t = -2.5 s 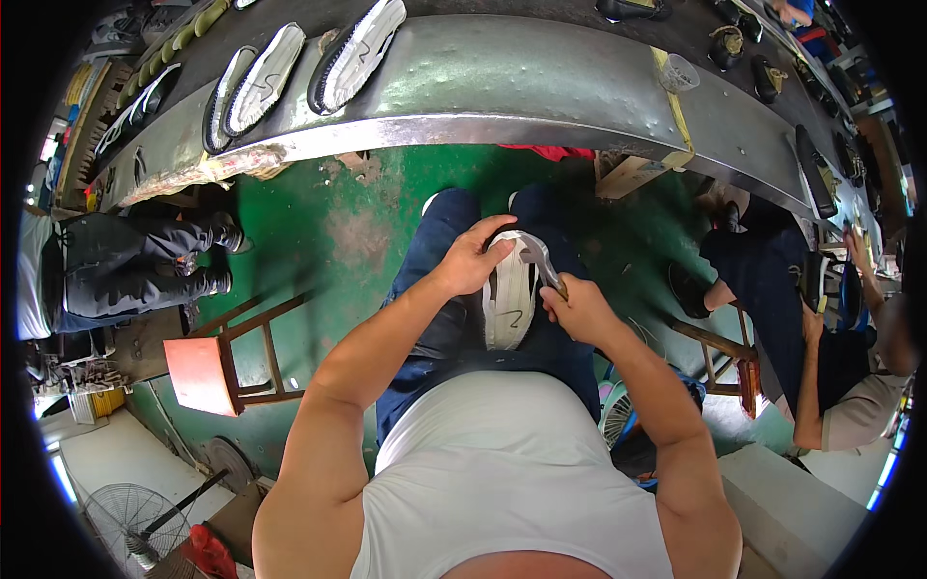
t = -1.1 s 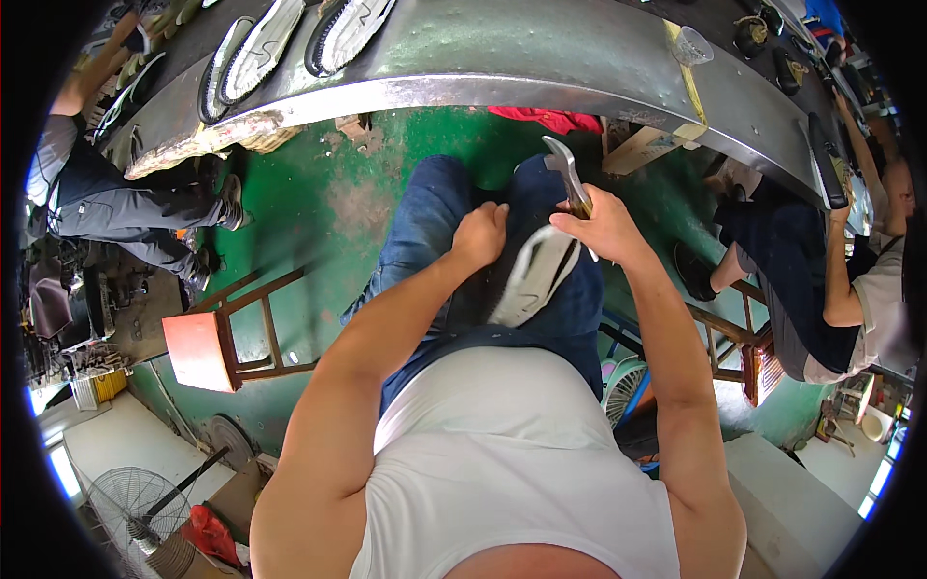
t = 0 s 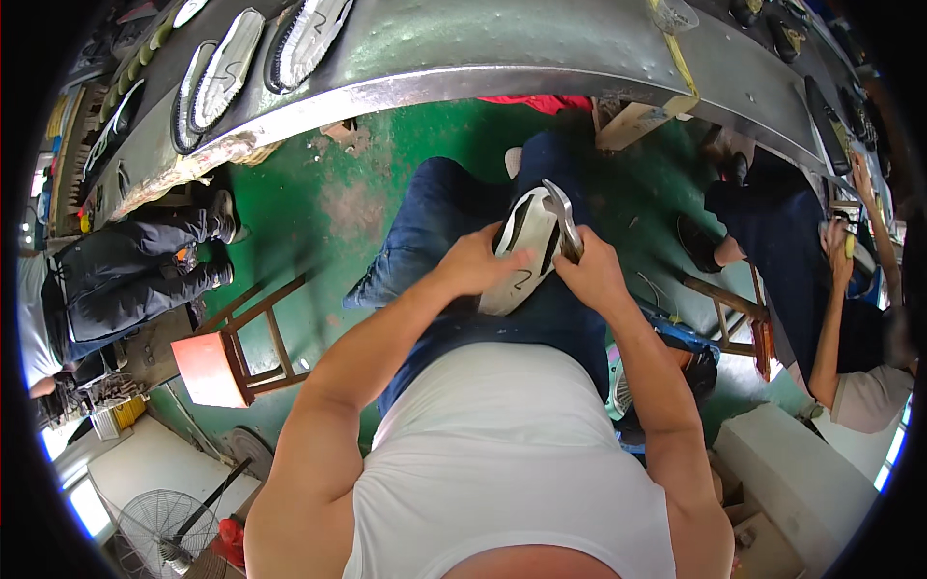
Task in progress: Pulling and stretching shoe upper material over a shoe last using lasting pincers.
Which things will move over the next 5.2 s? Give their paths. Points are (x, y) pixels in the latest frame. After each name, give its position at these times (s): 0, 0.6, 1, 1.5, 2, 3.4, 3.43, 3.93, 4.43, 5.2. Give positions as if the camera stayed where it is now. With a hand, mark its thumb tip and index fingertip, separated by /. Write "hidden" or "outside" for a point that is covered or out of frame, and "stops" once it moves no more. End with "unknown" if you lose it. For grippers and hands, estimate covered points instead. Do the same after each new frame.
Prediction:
metal lasting pincers: (566, 224) (570, 269) (536, 284) (534, 267) (554, 252) (605, 261) (605, 258) (561, 284) (536, 276) (552, 274)
black loafer on a last with white underside: (521, 252) (517, 259) (521, 257) (512, 241) (523, 248) (489, 213) (492, 209) (514, 262) (514, 262) (520, 256)
left hand: (527, 246)/(506, 230) (491, 301)/(492, 239) (486, 271)/(493, 253) (473, 247)/(476, 237) (509, 270)/(512, 234) (488, 221)/(461, 168) (497, 209)/(475, 163) (497, 280)/(493, 263) (484, 255)/(494, 240) (506, 263)/(511, 222)
right hand: (559, 255)/(570, 240) (572, 302)/(577, 287) (573, 307)/(573, 292) (556, 283)/(554, 265) (571, 272)/(583, 268) (593, 300)/(593, 282) (593, 299)/(593, 281) (579, 326)/(577, 312) (555, 306)/(566, 299) (554, 301)/(550, 310)

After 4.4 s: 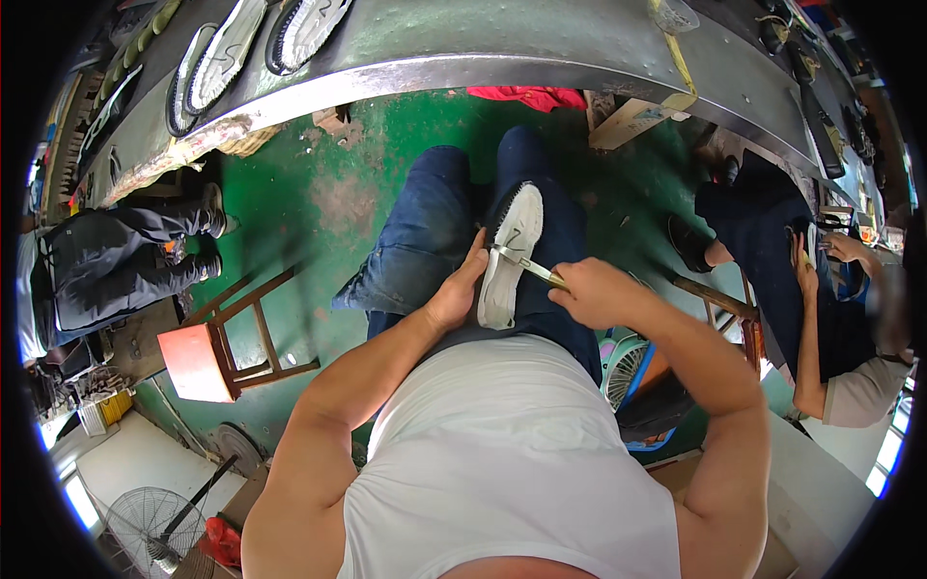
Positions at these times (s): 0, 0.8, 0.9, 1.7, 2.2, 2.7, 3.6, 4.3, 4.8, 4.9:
metal lasting pincers: (533, 268) (549, 267) (565, 259) (575, 264) (565, 251) (562, 250) (530, 243) (558, 134) (621, 235) (615, 221)
black loafer on a last with white underside: (510, 255) (517, 248) (519, 250) (492, 210) outside outside stops
black loafer on a last with white underside: (309, 29) (309, 29) (309, 29) (309, 29) (309, 29) (300, 77) (491, 250) (501, 248) (493, 239) (492, 231)
left hand: (481, 245)/(490, 232) (503, 254)/(509, 213) (508, 258)/(519, 218) (457, 236)/(458, 187) outside outside (485, 204)/(485, 173) (491, 218)/(516, 170) (501, 179)/(500, 164) (496, 174)/(494, 152)
right hand: (552, 298)/(562, 293) (550, 294)/(546, 303) (563, 276)/(556, 289) (579, 278)/(562, 288) (577, 253)/(554, 272) (571, 256)/(552, 273) (531, 270)/(524, 279) (539, 151)/(530, 148) (604, 261)/(591, 257) (608, 249)/(603, 241)

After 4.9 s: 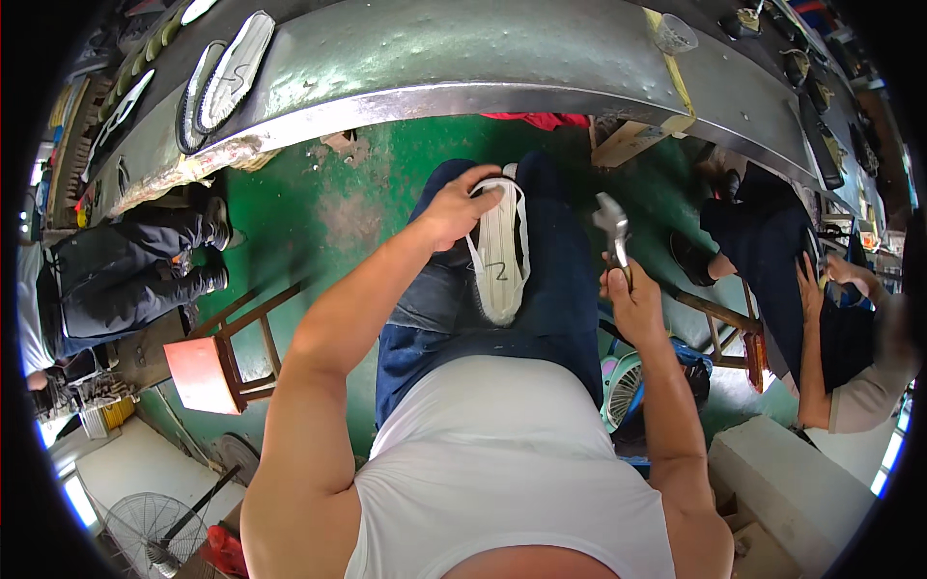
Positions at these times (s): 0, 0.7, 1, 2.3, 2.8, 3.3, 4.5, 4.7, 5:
metal lasting pincers: (618, 243) (581, 283) (575, 293) (525, 310) (525, 310) (586, 302) (554, 307) (546, 292) (533, 283)
black loafer on a last with white underside: (498, 250) (520, 279) (516, 284) (521, 259) (517, 216) (511, 262) (523, 265) stops
left hand: (503, 196)/(502, 173) (514, 269)/(489, 223) (486, 239)/(503, 226) (486, 206)/(503, 209) (513, 248)/(493, 183) (495, 245)/(493, 247) (488, 281)/(484, 245) (497, 290)/(481, 246) (483, 262)/(492, 251)
right hand: (611, 272)/(607, 263) (536, 262)/(510, 270) (533, 271)/(507, 280) (513, 289)/(507, 223) (540, 295)/(554, 225) (581, 357)/(597, 329) (570, 340)/(568, 334) (565, 321)/(570, 312) (576, 308)/(588, 301)

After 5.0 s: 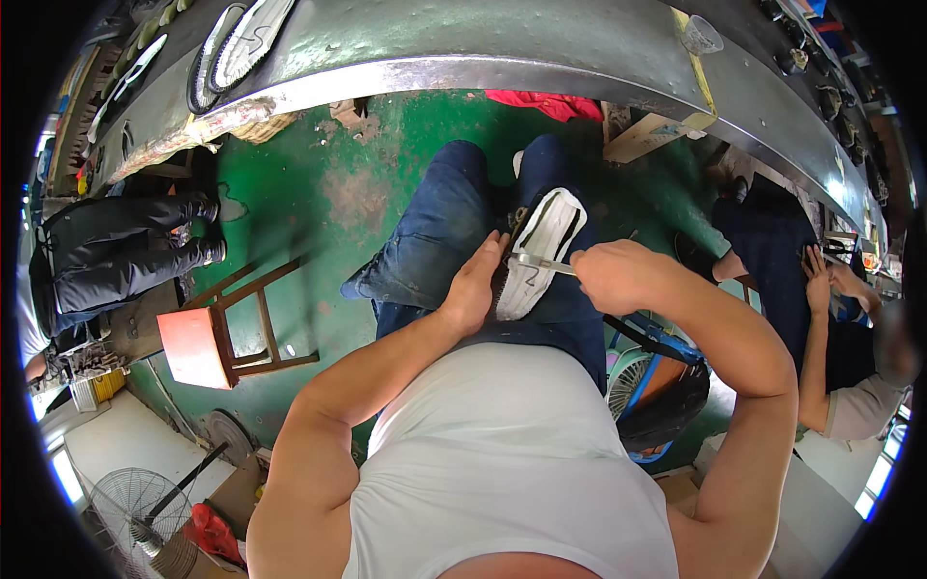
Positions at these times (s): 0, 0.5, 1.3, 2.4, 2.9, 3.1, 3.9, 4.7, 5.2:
metal lasting pincers: (547, 265) (553, 247) (566, 224) (570, 273) (563, 278) (570, 271) (574, 274) (565, 261) (574, 219)
left hand: (495, 242)/(504, 233) (494, 227)/(499, 227) (520, 267)/(508, 226) (508, 277)/(515, 205) (509, 261)/(504, 261) (520, 265)/(517, 267) (538, 266)/(523, 215) (532, 258)/(539, 213) (538, 259)/(538, 216)
right hand: (588, 295)/(599, 289) (567, 279)/(574, 262) (571, 245)/(583, 252) (571, 305)/(575, 299) (574, 311)/(578, 302) (588, 307)/(602, 309) (576, 291)/(585, 283) (554, 280)/(558, 290) (573, 222)/(578, 247)

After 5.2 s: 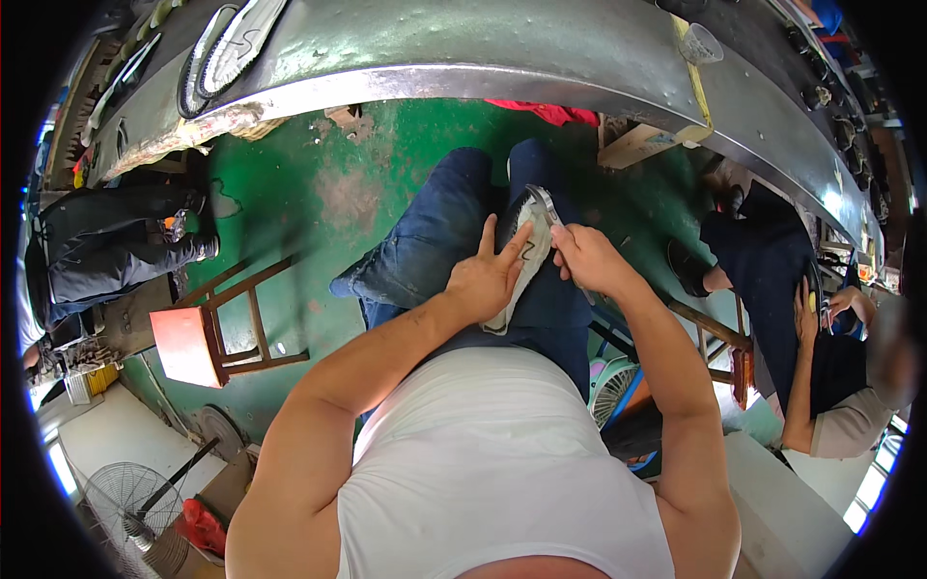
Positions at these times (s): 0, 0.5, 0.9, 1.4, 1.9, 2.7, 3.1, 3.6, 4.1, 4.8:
metal lasting pincers: (555, 224) (566, 251) (757, 97) (756, 114) (752, 129) (745, 97) (630, 209) (540, 227) (540, 211) (575, 242)
black loafer on a last with white underside: (521, 261) (520, 262) (568, 28) outside outside outside outside outside outside hidden
black loafer on a last with white underside: hidden hidden outside outside outside outside (398, 0) (471, 253) (493, 256) (474, 249)
black loafer on a last with white underside: hidden hidden outside outside outside outside (312, 9) stops
left hand: (519, 264)/(520, 220) (498, 297)/(487, 233) (532, 43)/(528, 11) outside outside outside outside (482, 220)/(489, 169) (496, 236)/(512, 181) (471, 193)/(473, 172)
right hand: (554, 226)/(561, 251) (578, 265)/(575, 279) (753, 118)/(760, 123) (758, 123)/(770, 128) (755, 135)/(767, 137) (751, 110)/(763, 114) (634, 208)/(616, 210) (523, 264)/(523, 242) (523, 252)/(531, 216) (561, 254)/(555, 252)

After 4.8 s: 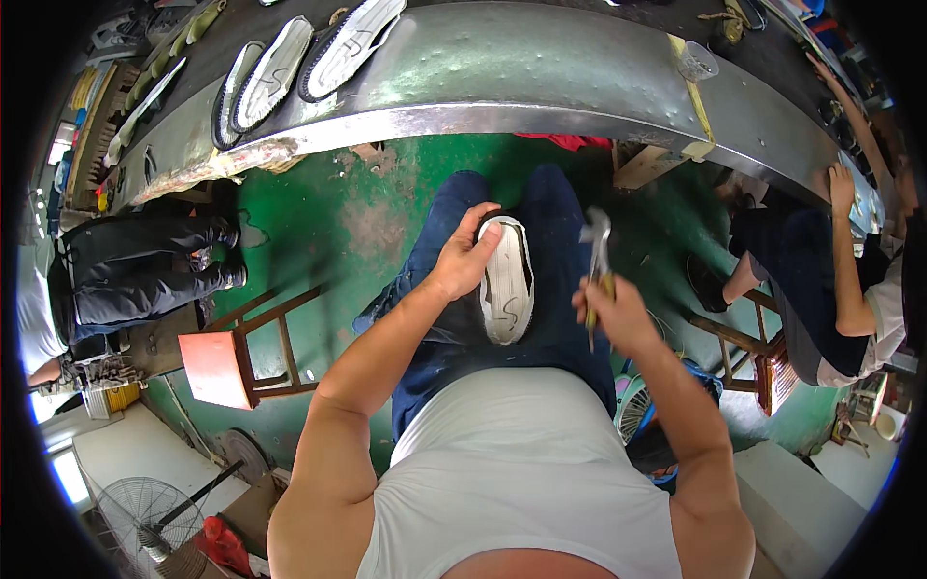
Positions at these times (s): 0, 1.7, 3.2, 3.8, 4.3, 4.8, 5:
metal lasting pincers: (598, 268) (578, 222) (552, 289) (566, 274) (576, 239) (566, 297) (615, 296)
black loafer on a last with white underside: (505, 279) (525, 279) (532, 273) (540, 272) (546, 274) (540, 281) (537, 261)
left hand: (501, 227)/(501, 207) (534, 232)/(536, 216) (496, 273)/(498, 266) (526, 291)/(519, 258) (534, 298)/(541, 260) (527, 321)/(510, 266) (500, 298)/(505, 231)
right hand: (586, 280)/(580, 278) (576, 242)/(564, 238) (574, 307)/(575, 289) (587, 279)/(586, 267) (582, 267)/(588, 267) (572, 315)/(584, 312) (594, 326)/(594, 313)

